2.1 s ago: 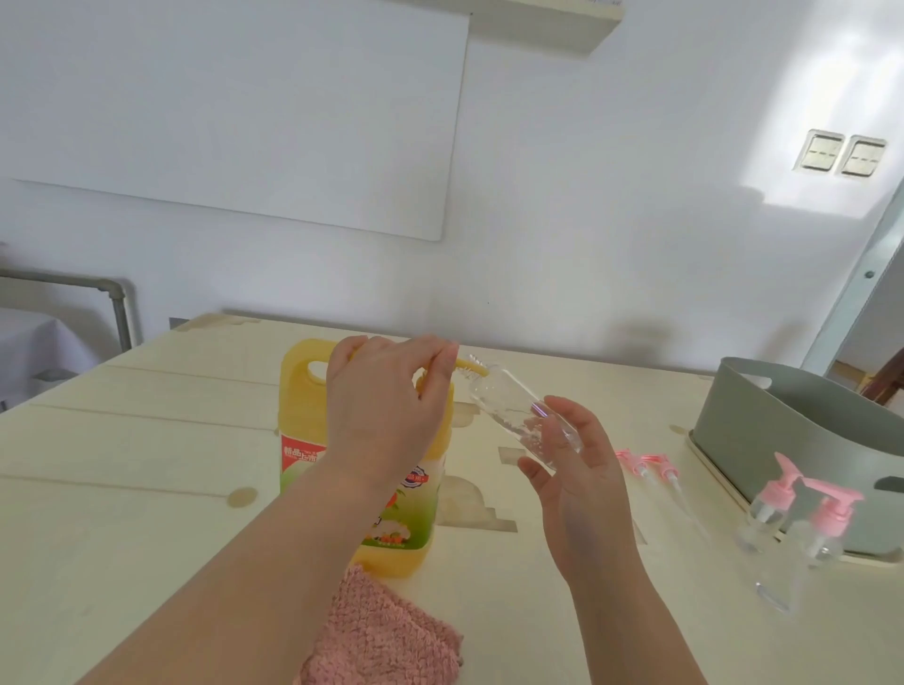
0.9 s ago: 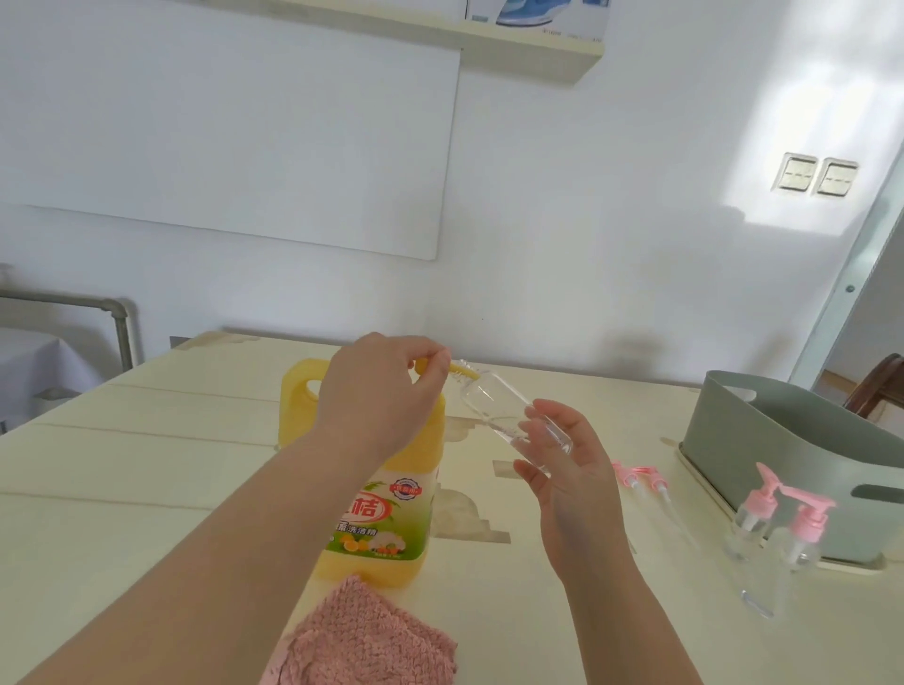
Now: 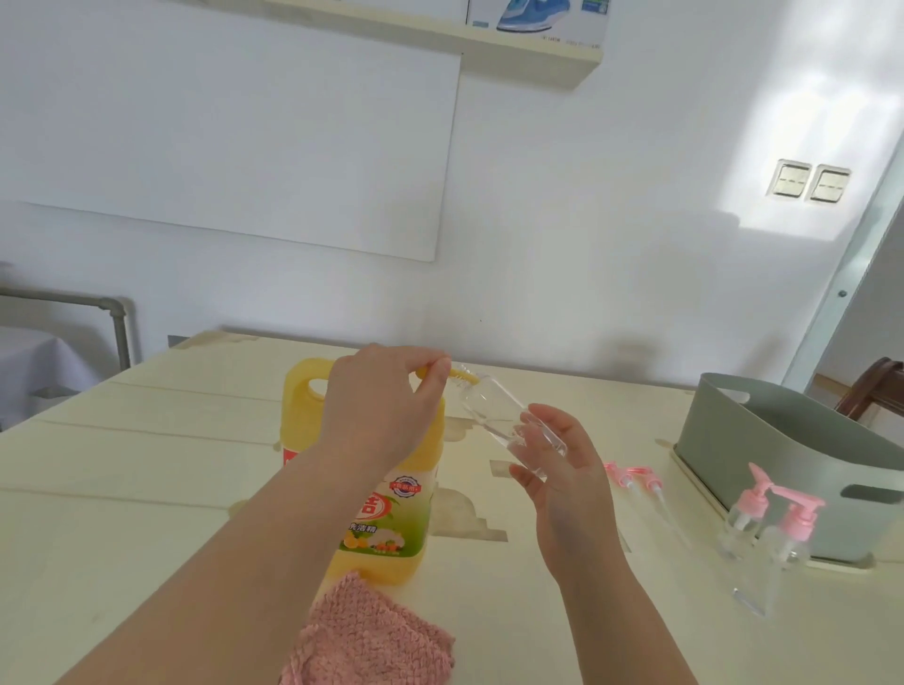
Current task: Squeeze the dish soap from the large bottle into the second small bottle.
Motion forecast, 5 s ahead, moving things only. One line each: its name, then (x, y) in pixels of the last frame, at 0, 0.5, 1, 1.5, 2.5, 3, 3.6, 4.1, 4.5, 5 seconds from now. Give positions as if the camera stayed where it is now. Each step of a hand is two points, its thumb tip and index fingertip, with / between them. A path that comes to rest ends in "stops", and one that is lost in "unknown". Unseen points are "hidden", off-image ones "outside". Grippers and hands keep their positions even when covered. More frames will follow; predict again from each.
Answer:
left hand: (442, 349)/(450, 355) (444, 362)/(454, 366) (442, 345)/(450, 345) (443, 350)/(448, 368) (437, 346)/(444, 343) (441, 347)/(451, 351) (442, 350)/(452, 350) (442, 352)/(451, 357) (441, 343)/(452, 343) (439, 365)/(448, 381)
right hand: (523, 422)/(525, 408) (521, 427)/(524, 413) (537, 417)/(524, 411) (536, 418)/(530, 414) (508, 434)/(522, 420) (542, 409)/(536, 405) (549, 418)/(530, 410) (543, 428)/(538, 409) (545, 420)/(535, 404) (538, 429)/(530, 416)

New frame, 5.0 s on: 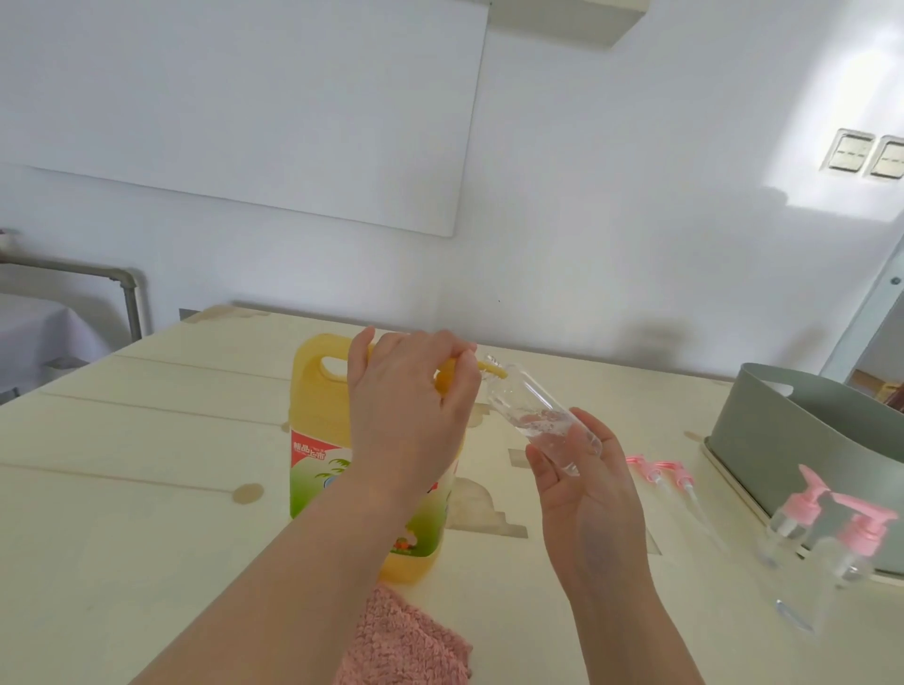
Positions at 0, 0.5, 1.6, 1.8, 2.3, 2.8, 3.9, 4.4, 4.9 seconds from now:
left hand: (464, 347)/(473, 365) (466, 323)/(477, 333) (471, 317)/(481, 331) (473, 326)/(480, 334) (471, 337)/(479, 345) (473, 329)/(486, 332) (475, 332)/(488, 327) (469, 353)/(479, 350) (477, 320)/(483, 323)
right hand: (574, 423)/(564, 407) (579, 411)/(570, 397) (589, 416)/(573, 401) (591, 417)/(577, 403) (601, 424)/(585, 423) (581, 425)/(584, 398) (582, 407)/(574, 397) (575, 414)/(561, 410) (582, 412)/(583, 396)

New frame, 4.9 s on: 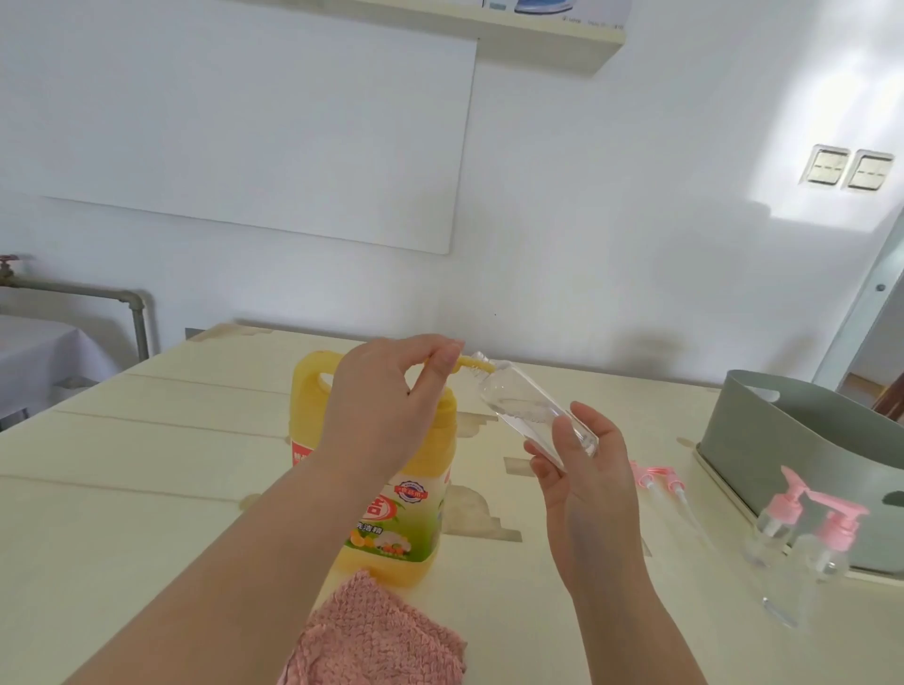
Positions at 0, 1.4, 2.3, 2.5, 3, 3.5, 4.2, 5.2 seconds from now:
small clear plastic bottle: (535, 410) (524, 423) (526, 422) (525, 427) (530, 413) (526, 426) (531, 410) (536, 407)
left hand: (462, 334)/(470, 336) (449, 363)/(463, 366) (459, 352)/(468, 359) (455, 360)/(465, 368) (459, 338)/(467, 337) (450, 365)/(462, 366) (457, 337)/(465, 335) (458, 333)/(469, 335)
right hand: (562, 416)/(564, 402) (556, 425)/(548, 413) (546, 426)/(545, 414) (546, 427)/(546, 419) (555, 425)/(552, 407) (551, 434)/(547, 420) (552, 419)/(550, 405) (570, 421)/(558, 408)

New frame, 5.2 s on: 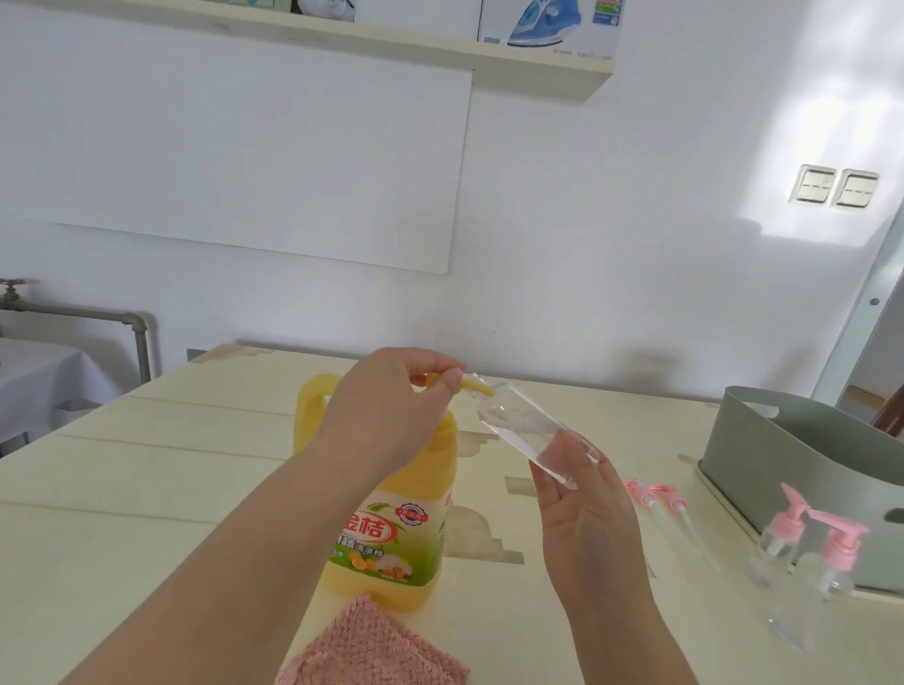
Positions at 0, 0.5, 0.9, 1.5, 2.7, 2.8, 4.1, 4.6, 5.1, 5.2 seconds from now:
small clear plastic bottle: (534, 429) (525, 447) (530, 435) (525, 446) (526, 448) (525, 448) (530, 446) (519, 455) (528, 449) (530, 448)
left hand: (456, 357)/(468, 359) (455, 379)/(470, 377) (457, 362)/(469, 361) (461, 382)/(469, 389) (459, 382)/(467, 383) (461, 379)/(466, 380) (462, 356)/(468, 372) (443, 366)/(452, 387) (471, 344)/(475, 383) (475, 337)/(476, 381)
right hand: (568, 443)/(556, 430) (553, 452)/(546, 441) (570, 443)/(558, 428) (562, 456)/(558, 442) (555, 461)/(545, 442) (560, 455)/(542, 441) (525, 492)/(538, 442) (504, 494)/(525, 452) (510, 485)/(532, 442) (512, 482)/(533, 440)

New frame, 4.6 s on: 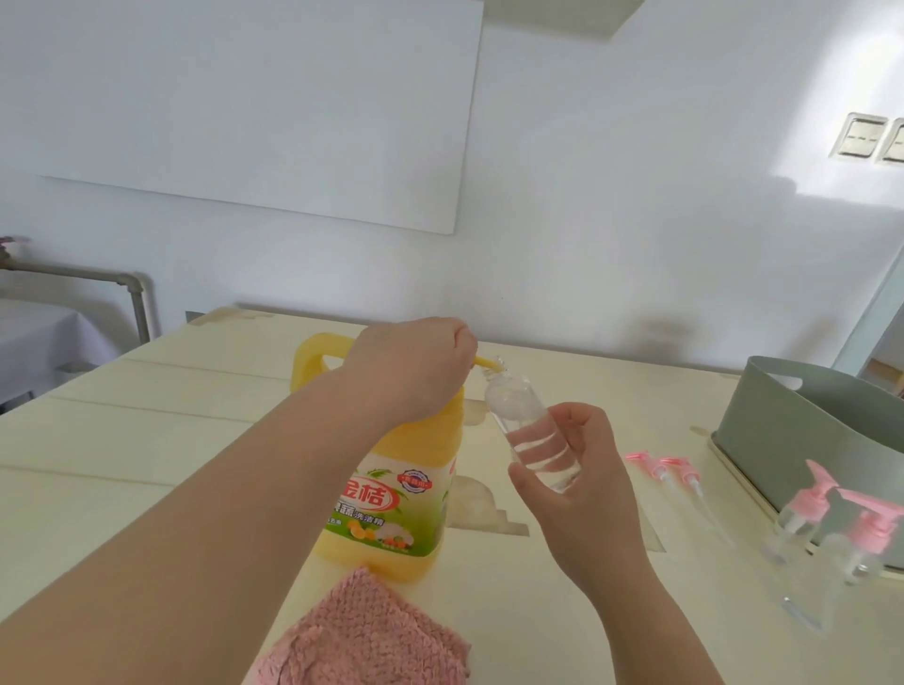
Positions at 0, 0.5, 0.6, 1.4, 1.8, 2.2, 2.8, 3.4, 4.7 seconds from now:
small clear plastic bottle: (530, 428) (539, 422) (542, 421) (533, 425) (536, 417) (533, 429) (534, 413) (529, 430) (507, 458)
left hand: (446, 330)/(456, 353) (478, 305)/(482, 349) (483, 297)/(484, 346) (459, 317)/(474, 355) (471, 320)/(488, 347) (471, 337)/(486, 369) (483, 319)/(484, 343) (475, 329)/(470, 363) (462, 313)/(481, 326)
right hand: (512, 469)/(536, 425) (519, 460)/(545, 415) (520, 456)/(547, 413) (518, 465)/(541, 423) (514, 457)/(541, 413) (513, 465)/(537, 426) (520, 457)/(541, 412) (517, 473)/(537, 429) (481, 501)/(508, 457)

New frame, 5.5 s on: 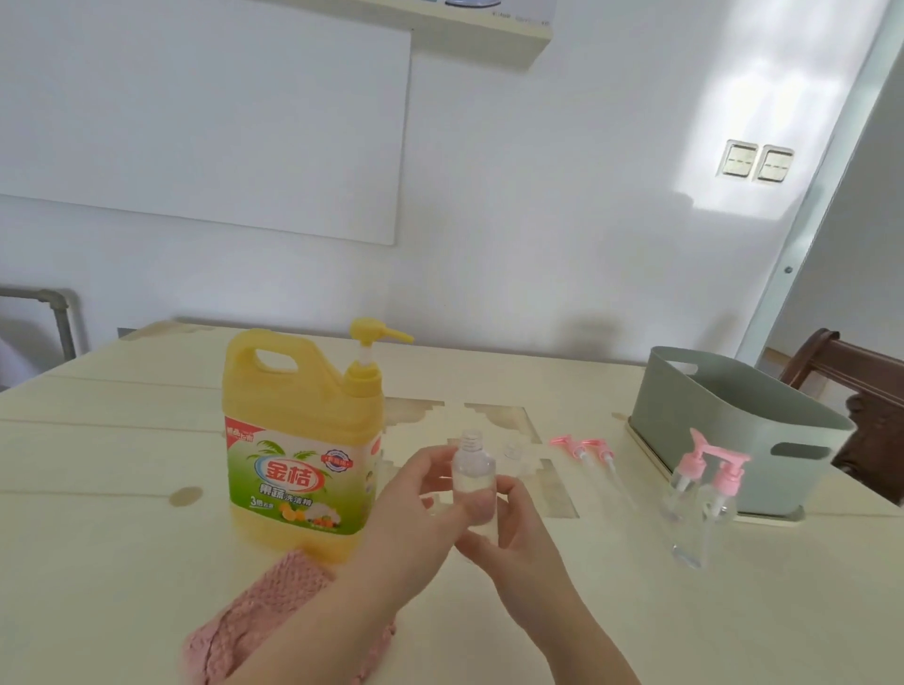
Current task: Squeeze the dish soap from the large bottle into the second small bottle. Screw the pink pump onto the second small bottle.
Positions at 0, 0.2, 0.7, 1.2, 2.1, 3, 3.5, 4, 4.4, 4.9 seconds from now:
small clear plastic bottle: (475, 490) (481, 509) (471, 537) (477, 538) (477, 541) (483, 557) stops
pink pump with dip tube: (582, 456) (582, 456) (582, 456) (582, 456) (572, 543) (585, 460) (547, 405) (494, 486) (491, 510) (489, 511)
left hand: (493, 495)/(476, 455) (497, 511)/(482, 475) (487, 540)/(472, 498) (492, 538)/(479, 500) (494, 545)/(477, 509) (501, 560)/(484, 524) stops
right hand: (444, 530)/(467, 493) (454, 548)/(474, 514) (460, 571)/(477, 521) (599, 495)/(586, 466) (599, 581)/(625, 589) (570, 447)/(560, 447) (551, 391)/(559, 378) (497, 464)/(494, 459) (492, 493)/(482, 470) (486, 505)/(489, 453)

